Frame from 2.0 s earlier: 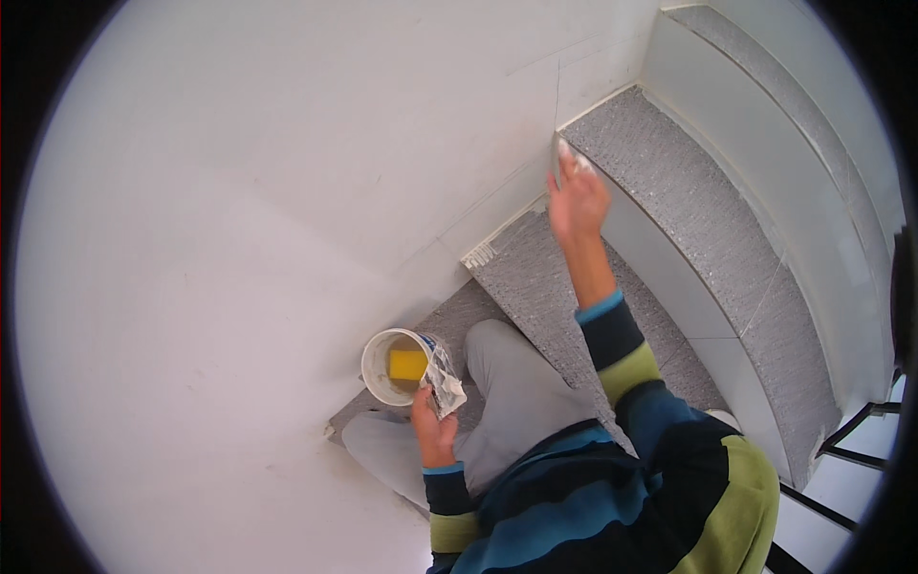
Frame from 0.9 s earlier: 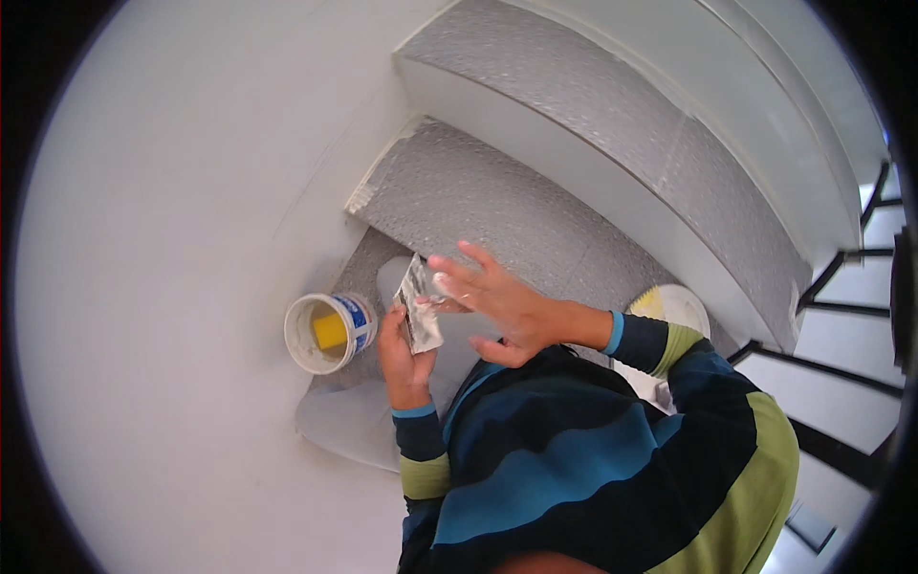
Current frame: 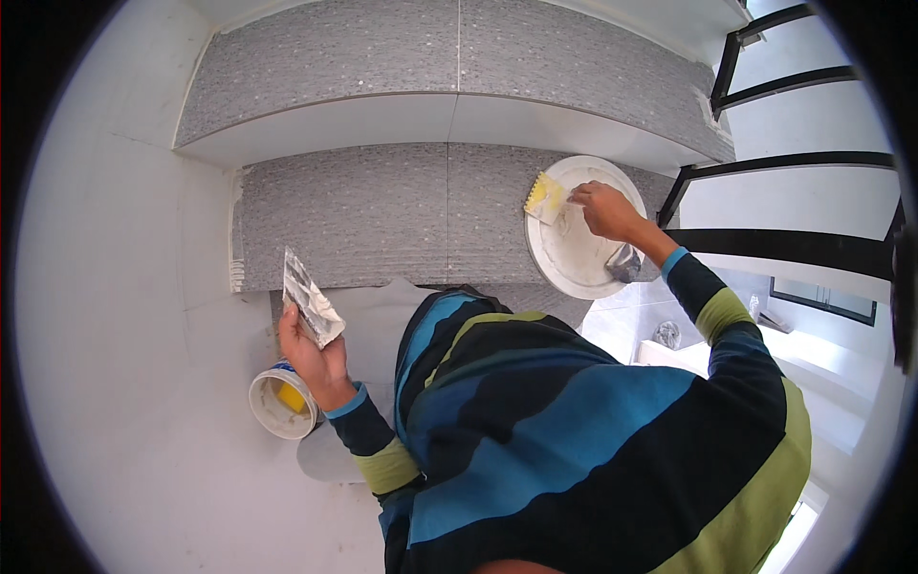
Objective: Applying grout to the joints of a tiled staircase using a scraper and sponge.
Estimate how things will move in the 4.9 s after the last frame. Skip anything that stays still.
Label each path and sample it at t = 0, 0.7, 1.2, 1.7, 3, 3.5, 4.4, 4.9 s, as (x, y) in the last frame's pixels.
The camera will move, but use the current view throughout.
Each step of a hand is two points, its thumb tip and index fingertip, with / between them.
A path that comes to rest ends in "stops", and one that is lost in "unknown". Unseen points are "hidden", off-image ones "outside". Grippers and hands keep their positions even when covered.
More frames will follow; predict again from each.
wide metal putty knife: (310, 301) (398, 268) (500, 226) (526, 230) (284, 257) (251, 306) (285, 328) (287, 308)
yellow plastic scraper: (546, 198) (529, 197) (586, 222) (574, 257) (272, 219) (264, 155) (277, 157) (271, 215)
left hand: (286, 300)/(292, 288) (369, 262)/(382, 240) (486, 218)/(509, 217) (508, 223)/(522, 219) (262, 271)/(268, 266) (239, 322)/(240, 310) (269, 342)/(268, 328) (270, 323)/(270, 311)
right hand: (589, 207)/(573, 198) (534, 197)/(522, 189) (607, 237)/(599, 221) (577, 268)/(580, 266) (317, 174)/(279, 202) (281, 141)/(277, 139) (295, 162)/(299, 157) (293, 190)/(286, 196)

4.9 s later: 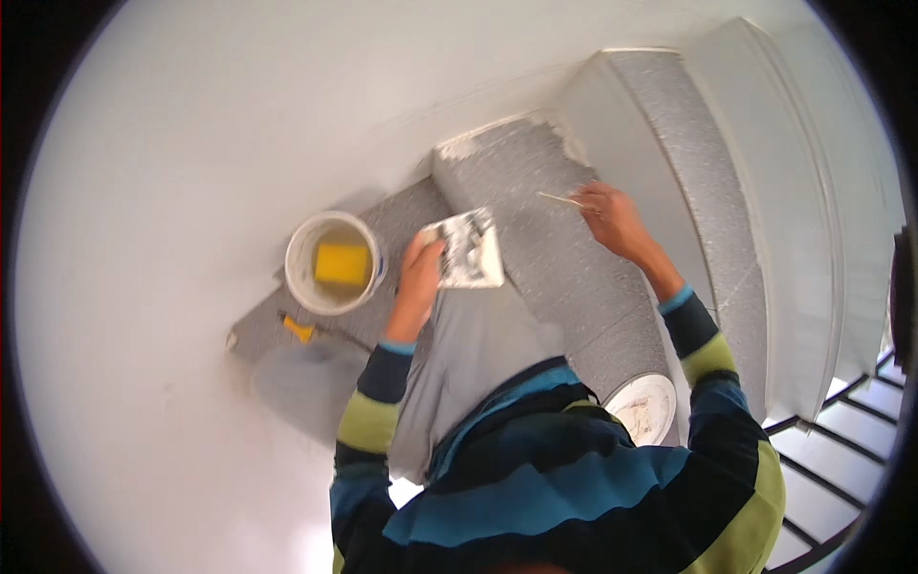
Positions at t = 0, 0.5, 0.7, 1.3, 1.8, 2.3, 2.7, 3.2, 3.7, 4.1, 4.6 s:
wide metal putty knife: (466, 250) (463, 236) (431, 225) (431, 230) (483, 240) (497, 248) (444, 227) (440, 233) (451, 228) (501, 243) (454, 237)
yellow plastic scraper: (565, 199) (552, 232) (590, 176) (556, 137) (541, 219) (537, 264) (601, 182) (576, 175) (561, 142) (529, 257) (541, 121)
left hand: (439, 239)/(445, 227) (440, 229)/(447, 222) (404, 223)/(410, 216) (401, 228)/(407, 219) (456, 235)/(467, 232) (475, 235)/(480, 228) (416, 221)/(423, 217) (414, 228)/(421, 222) (420, 224)/(427, 216) (480, 236)/(494, 232) (427, 232)/(442, 221)
right hand: (587, 204)/(574, 196) (579, 230)/(562, 225) (595, 182)/(592, 177) (560, 149)/(561, 148) (555, 230)/(541, 217) (573, 264)/(546, 259) (610, 190)/(609, 185) (582, 180)/(584, 179) (564, 151)/(565, 148) (556, 257)/(534, 238) (558, 125)/(549, 116)

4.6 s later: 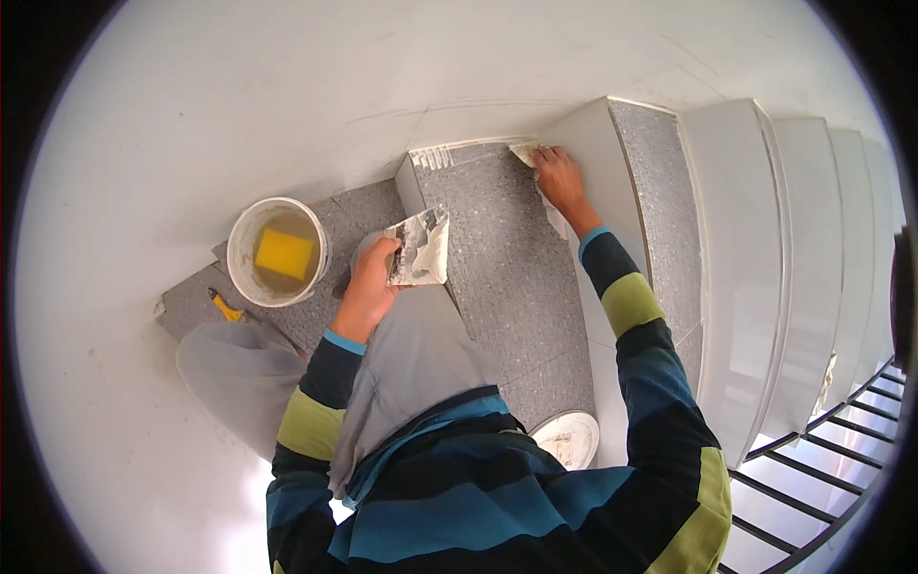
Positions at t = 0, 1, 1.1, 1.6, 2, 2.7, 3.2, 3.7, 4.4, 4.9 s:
wide metal putty knife: (419, 248) (522, 287) (523, 286) (469, 252) (443, 249) (459, 262) (476, 272) (497, 298) (523, 291) (498, 293)
yellow plastic scraper: (526, 152) (560, 314) (560, 312) (566, 292) (567, 240) (566, 266) (567, 256) (538, 317) (541, 324) (579, 316)
left hand: (392, 237)/(409, 229) (499, 273)/(510, 271) (501, 272)/(512, 271) (450, 240)/(456, 237) (420, 237)/(430, 232) (435, 249)/(443, 242) (454, 260)/(465, 254) (479, 285)/(491, 286) (508, 303)/(505, 282) (485, 290)/(484, 283)
right hand: (542, 161)/(536, 150) (576, 322)/(579, 299) (574, 324)/(573, 304) (591, 296)/(580, 285) (562, 256)/(566, 250) (561, 279)/(564, 277) (563, 269)/(566, 266) (557, 325)/(547, 310) (546, 333)/(543, 320) (579, 327)/(580, 318)

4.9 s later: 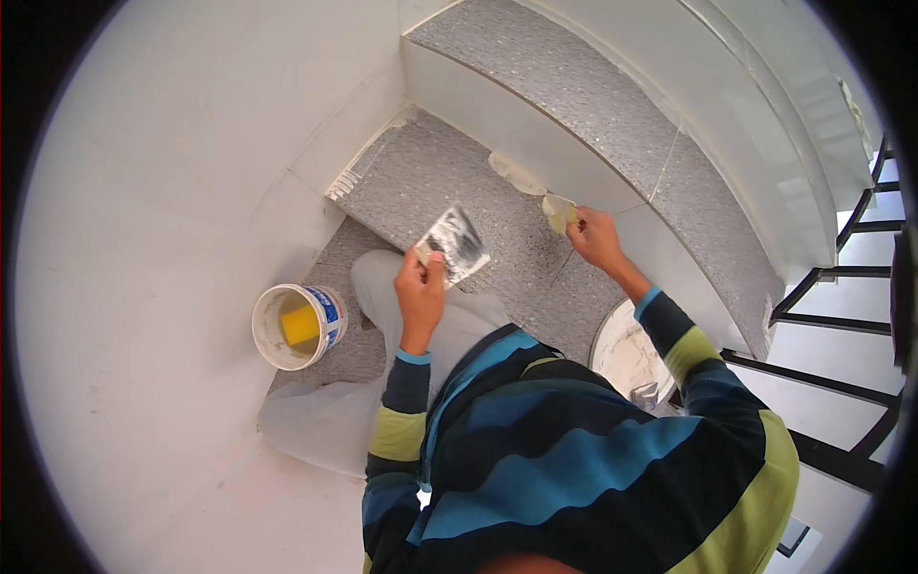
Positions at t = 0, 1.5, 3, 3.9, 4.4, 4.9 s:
wide metal putty knife: (453, 247) (482, 266) (408, 254) (492, 260) (408, 258) (415, 240)
yellow plastic scraper: (561, 214) (533, 255) (507, 183) (539, 279) (530, 245) (517, 239)
left hand: (438, 252)/(438, 247) (464, 255)/(469, 251) (381, 257)/(387, 248) (475, 259)/(487, 248) (380, 255)/(384, 239) (393, 229)/(401, 227)
right hand: (568, 223)/(564, 214) (565, 254)/(542, 246) (526, 184)/(529, 183) (552, 277)/(537, 262) (528, 246)/(529, 243) (529, 253)/(538, 248)

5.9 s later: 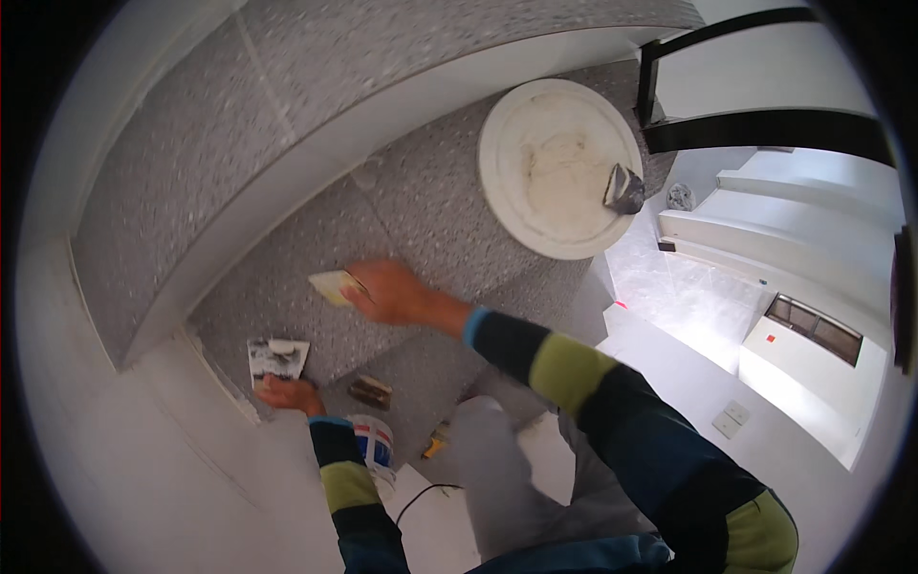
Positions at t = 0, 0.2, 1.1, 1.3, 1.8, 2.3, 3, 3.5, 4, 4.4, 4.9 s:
wide metal putty knife: (277, 362) (273, 365) (267, 358) (272, 345) (281, 354) (274, 354) (271, 360) (268, 379) stops
yellow plastic scraper: (337, 287) (498, 270) (586, 247) (588, 258) stops
left hand: (260, 376)/(262, 374) (257, 376)/(258, 374) (272, 376)/(251, 374) (260, 362)/(260, 361) (257, 365)/(260, 358) (251, 357)/(255, 353) (247, 362)/(253, 358) (249, 385)/(255, 382) (252, 389)/(259, 386) (253, 389)/(258, 382) (247, 386)/(252, 381)
right hand: (348, 294)/(351, 279) (496, 284)/(497, 279) (621, 225)/(615, 229) (651, 219)/(640, 237) (474, 276)/(464, 255) (330, 316)/(307, 306) (289, 339)/(274, 347) (204, 313)/(185, 316) (209, 306)/(192, 305) (209, 304)/(191, 303) (289, 224)/(258, 223)

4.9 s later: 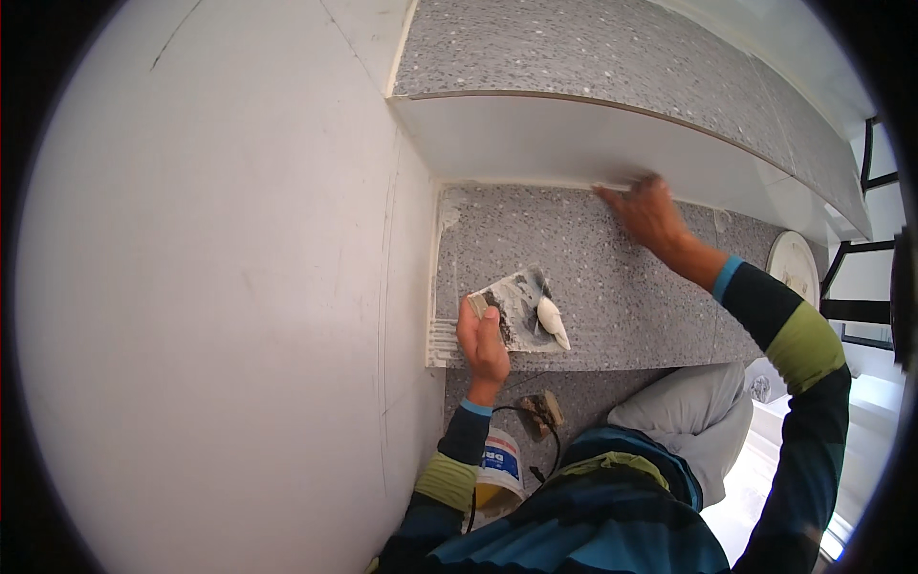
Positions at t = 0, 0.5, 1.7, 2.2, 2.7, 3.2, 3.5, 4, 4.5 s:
wide metal putty knife: (521, 311) (537, 310) (509, 303) (512, 303) (488, 303) (502, 290) (588, 329) (592, 333) (540, 287)
left hand: (490, 303)/(494, 304) (500, 293)/(524, 272) (467, 301)/(475, 286) (467, 297)/(474, 288) (461, 299)/(466, 275) (473, 287)/(482, 260) (566, 308)/(585, 293) (574, 308)/(589, 299) (520, 277)/(533, 256)
right hand: (634, 203)/(603, 181) (614, 322)/(570, 278) (484, 197)/(452, 176) (495, 192)/(459, 174) (624, 199)/(592, 179) (738, 239)/(718, 212) (652, 364)/(642, 310) (663, 355)/(647, 321) (719, 236)/(726, 222)

